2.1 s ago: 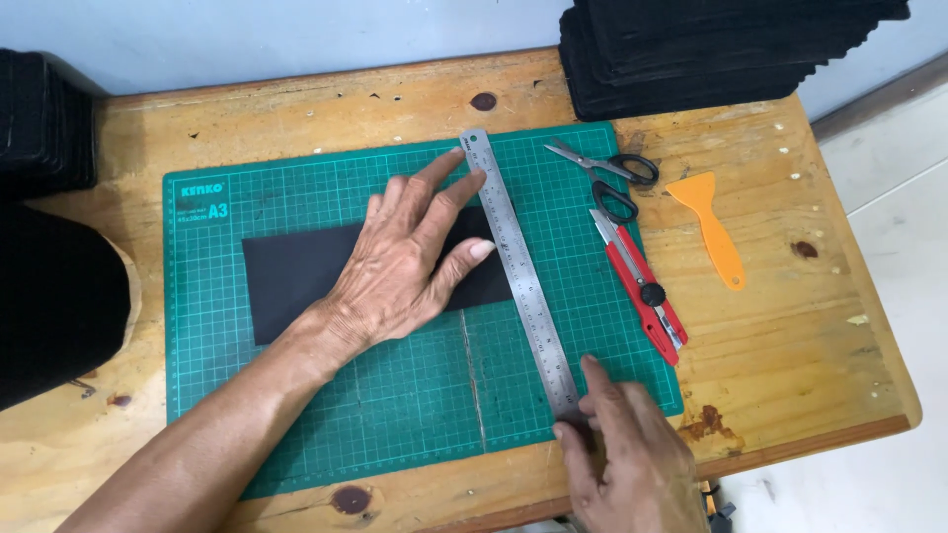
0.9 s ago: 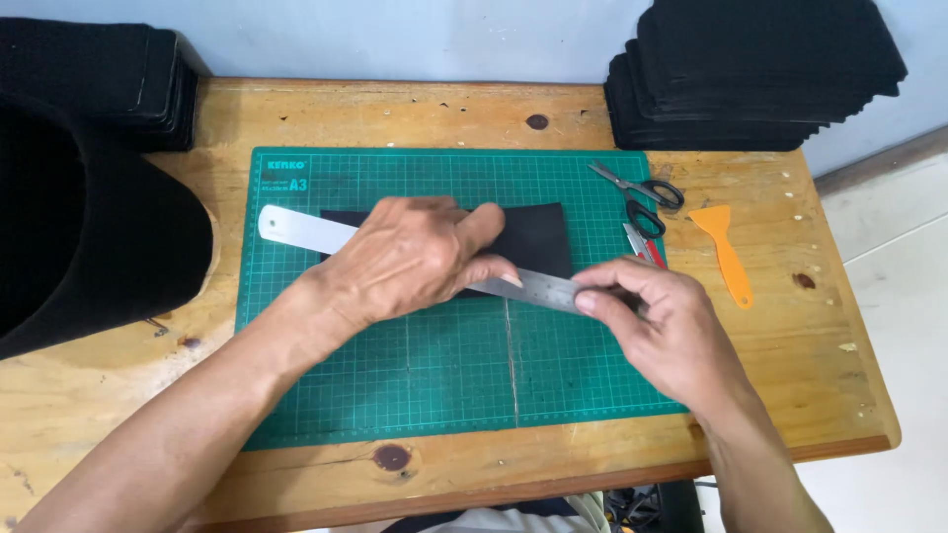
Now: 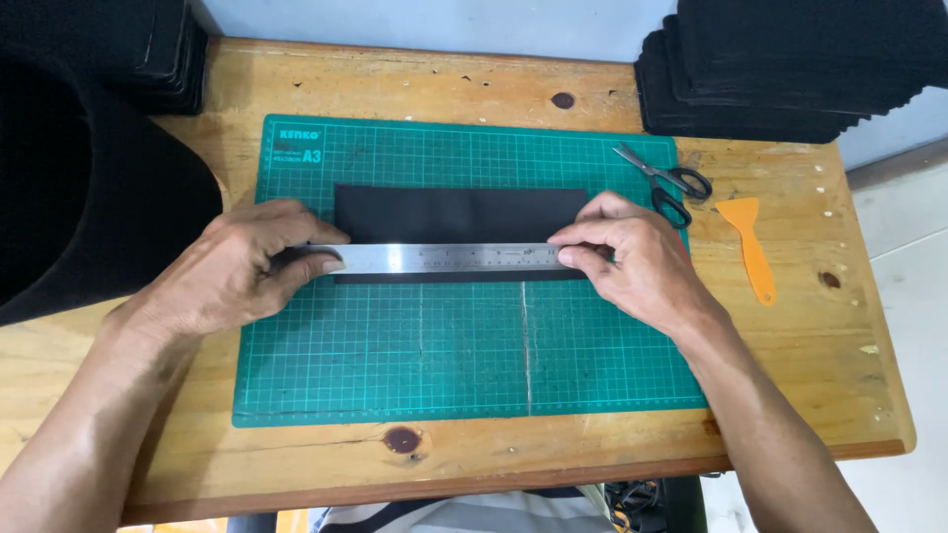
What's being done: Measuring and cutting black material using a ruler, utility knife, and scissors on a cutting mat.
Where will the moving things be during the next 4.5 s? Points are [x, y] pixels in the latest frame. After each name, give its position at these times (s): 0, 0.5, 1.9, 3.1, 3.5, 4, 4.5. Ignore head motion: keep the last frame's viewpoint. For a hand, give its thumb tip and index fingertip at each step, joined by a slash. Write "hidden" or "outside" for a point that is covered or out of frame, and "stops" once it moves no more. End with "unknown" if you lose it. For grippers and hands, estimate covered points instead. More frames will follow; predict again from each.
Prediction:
left hand: [330, 265]/[350, 249] [308, 259]/[347, 244] [320, 260]/[349, 247] [321, 258]/[351, 246] [327, 254]/[355, 243] [329, 255]/[357, 245] [303, 251]/[353, 249]
right hand: [563, 251]/[550, 241] [561, 250]/[552, 240] [574, 256]/[566, 243] stops

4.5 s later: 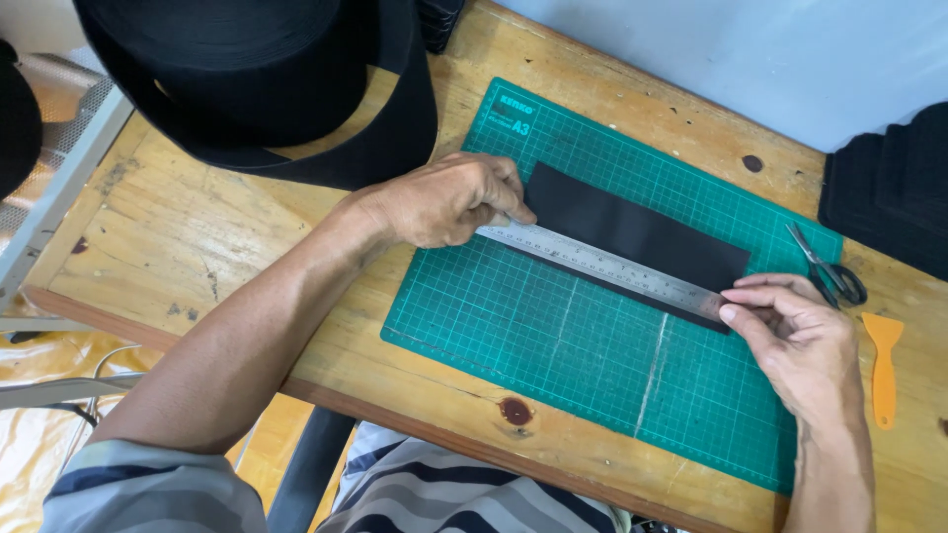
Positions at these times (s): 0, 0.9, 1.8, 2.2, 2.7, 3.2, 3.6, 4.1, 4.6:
left hand: [488, 207]/[534, 223] [474, 210]/[529, 220] [495, 211]/[534, 222] [492, 207]/[534, 222] [498, 216]/[535, 220] stops

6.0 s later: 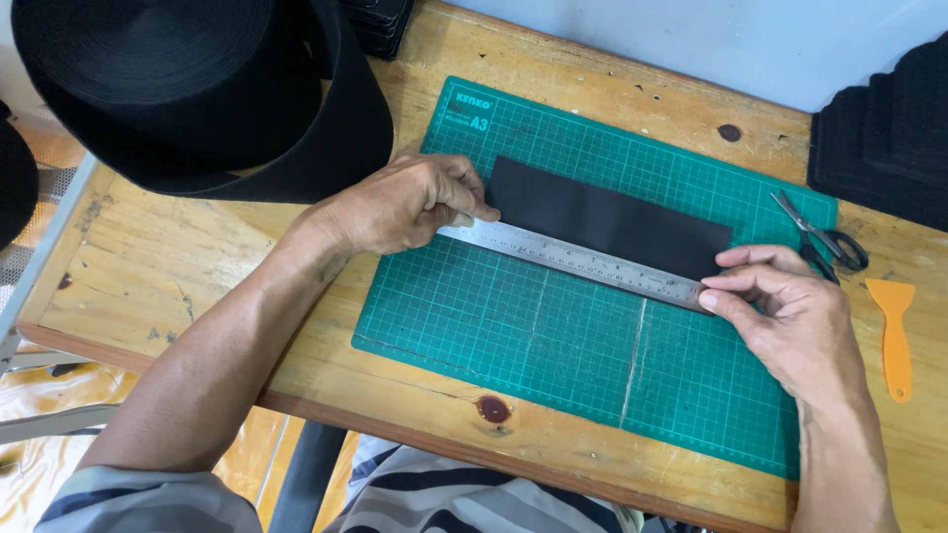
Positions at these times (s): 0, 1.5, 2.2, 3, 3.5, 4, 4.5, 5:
steel ruler: [547, 252] [572, 254] [576, 256] [584, 254] stops
red utility knife: hidden hidden [841, 388] [746, 388] [752, 380] [736, 369] [734, 370] [753, 374]
left hand: [457, 208]/[496, 220] [689, 299]/[693, 307] [679, 290]/[711, 309] [682, 293]/[724, 313] stops
right hand: [704, 299]/[703, 282] [767, 296]/[755, 269] [811, 368]/[839, 320] [710, 377]/[731, 339] [715, 372]/[732, 333] [714, 370]/[727, 332] [711, 373]/[719, 323] [722, 363]/[742, 326]

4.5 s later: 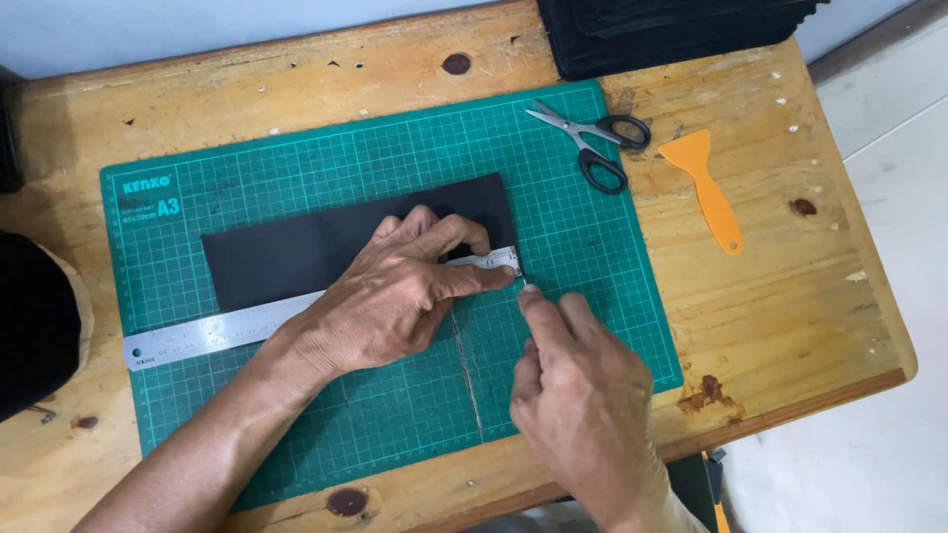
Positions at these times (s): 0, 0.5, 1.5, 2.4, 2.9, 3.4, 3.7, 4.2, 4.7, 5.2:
red utility knife: [545, 341] [558, 340] [556, 339] [555, 335] [598, 352] [640, 287] [641, 304] stops
left hand: [470, 283]/[515, 281] [470, 282]/[517, 276] [470, 282]/[516, 276] [473, 285]/[516, 278] [462, 283]/[517, 279] [472, 285]/[517, 277] [475, 284]/[515, 278] [471, 285]/[498, 278] [475, 285]/[502, 276] [476, 263]/[472, 257]
right hand: [537, 345]/[521, 291] [537, 334]/[536, 288] [537, 333]/[534, 288] [544, 335]/[528, 283] [570, 348]/[568, 300] [608, 277]/[620, 220] [532, 272]/[535, 262] [524, 255]/[529, 265] [529, 258]/[532, 268] [544, 266]/[539, 256]

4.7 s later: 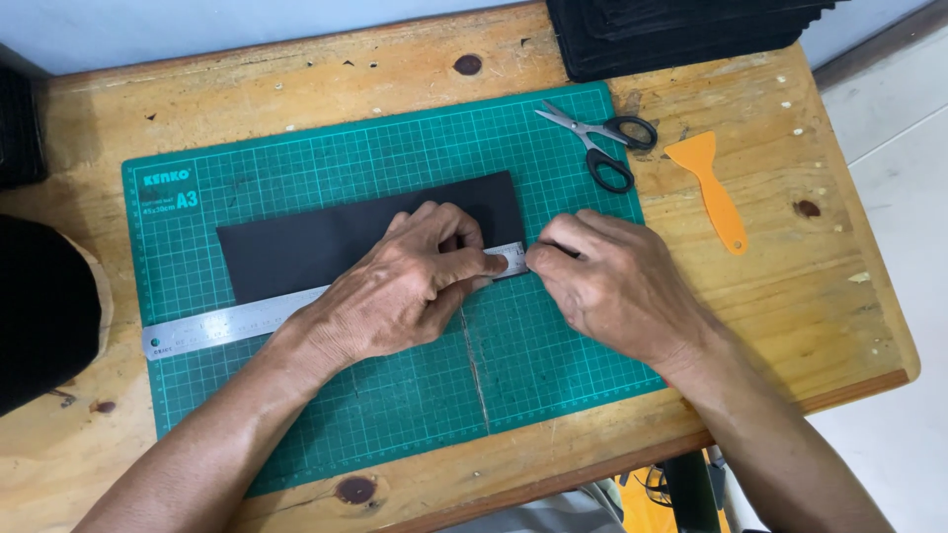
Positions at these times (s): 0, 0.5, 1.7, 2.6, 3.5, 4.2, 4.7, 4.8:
steel ruler: [342, 299] [336, 298] [477, 340] [510, 304] stops
left hand: [479, 279]/[506, 270] [481, 258]/[476, 252] [476, 251]/[485, 196] [511, 308]/[499, 213] [514, 307]/[494, 211] [514, 303]/[497, 212] [515, 303]/[502, 231] [514, 303]/[503, 231]
right hand: [532, 253]/[535, 263] [547, 261]/[542, 252] [426, 505]/[445, 417] [498, 430]/[514, 375] [537, 308]/[540, 291] [531, 281]/[547, 294] stops

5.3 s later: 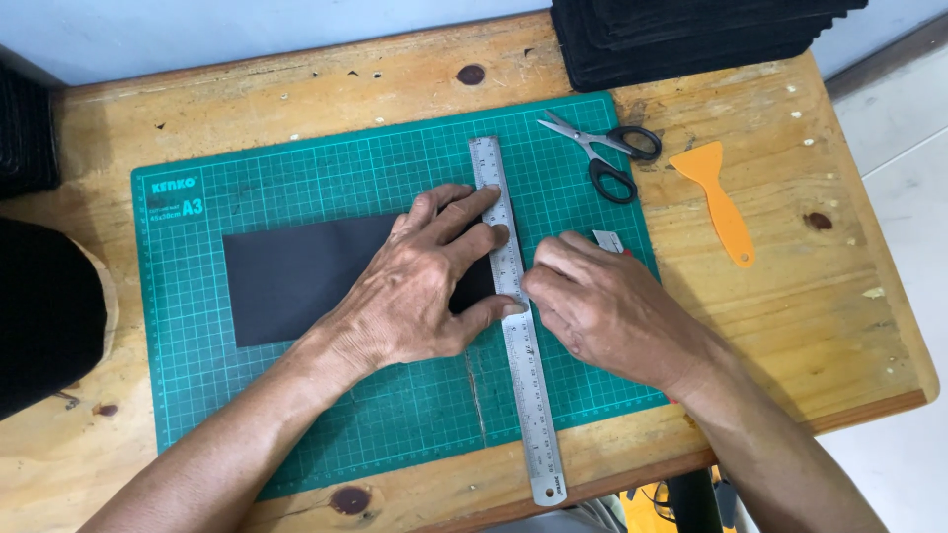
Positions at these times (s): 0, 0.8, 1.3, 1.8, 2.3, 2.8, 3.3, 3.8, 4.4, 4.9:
red utility knife: [640, 306] [640, 306] [640, 306] [643, 309] [624, 313] [570, 271] [542, 271] [535, 281] [540, 314] [547, 373]
left hand: [515, 314]/[507, 241] [515, 312]/[508, 242] [509, 313]/[508, 245] [512, 309]/[504, 246] [508, 304]/[505, 246] [511, 307]/[505, 237] [507, 303]/[501, 241] [505, 296]/[512, 229] [505, 302]/[502, 242] [505, 307]/[503, 243]
right hand: [528, 294]/[548, 304] [538, 282]/[542, 292] [531, 296]/[545, 296] [618, 339]/[651, 302] [614, 341]/[633, 257] [542, 287]/[569, 208] [524, 285]/[538, 205] [508, 300]/[518, 205] [521, 335]/[526, 241] [530, 385]/[535, 291]

